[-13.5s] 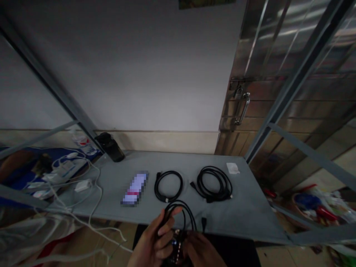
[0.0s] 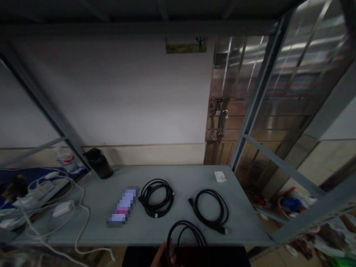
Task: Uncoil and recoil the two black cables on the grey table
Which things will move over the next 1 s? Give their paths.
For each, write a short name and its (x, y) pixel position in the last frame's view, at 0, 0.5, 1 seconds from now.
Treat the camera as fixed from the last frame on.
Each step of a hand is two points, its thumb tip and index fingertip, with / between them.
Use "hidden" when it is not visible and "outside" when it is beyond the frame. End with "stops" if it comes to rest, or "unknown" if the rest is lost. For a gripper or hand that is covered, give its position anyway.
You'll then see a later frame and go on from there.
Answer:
black cable: (176, 219) (168, 209) (158, 198)

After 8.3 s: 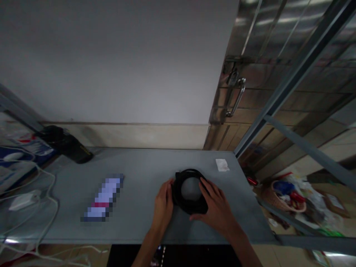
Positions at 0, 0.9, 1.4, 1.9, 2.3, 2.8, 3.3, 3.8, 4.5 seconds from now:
stack of coiled black cables: (190, 191) (194, 191) (194, 191) (194, 191) (194, 191) (194, 191) (194, 191) (193, 189) (195, 173)
left hand: (170, 187)/(175, 181) (180, 182)/(182, 176) (152, 200)/(153, 192) (149, 200)/(150, 194) (149, 200)/(150, 194) (149, 199)/(149, 194) (148, 199)/(149, 194) (147, 199)/(148, 194) (145, 201)/(147, 196)
right hand: (190, 218)/(198, 184) (203, 206)/(210, 185) (224, 214)/(231, 197) (222, 213)/(229, 198) (222, 213)/(229, 198) (222, 213)/(229, 198) (219, 216)/(231, 199) (188, 210)/(193, 196) (190, 182)/(191, 181)

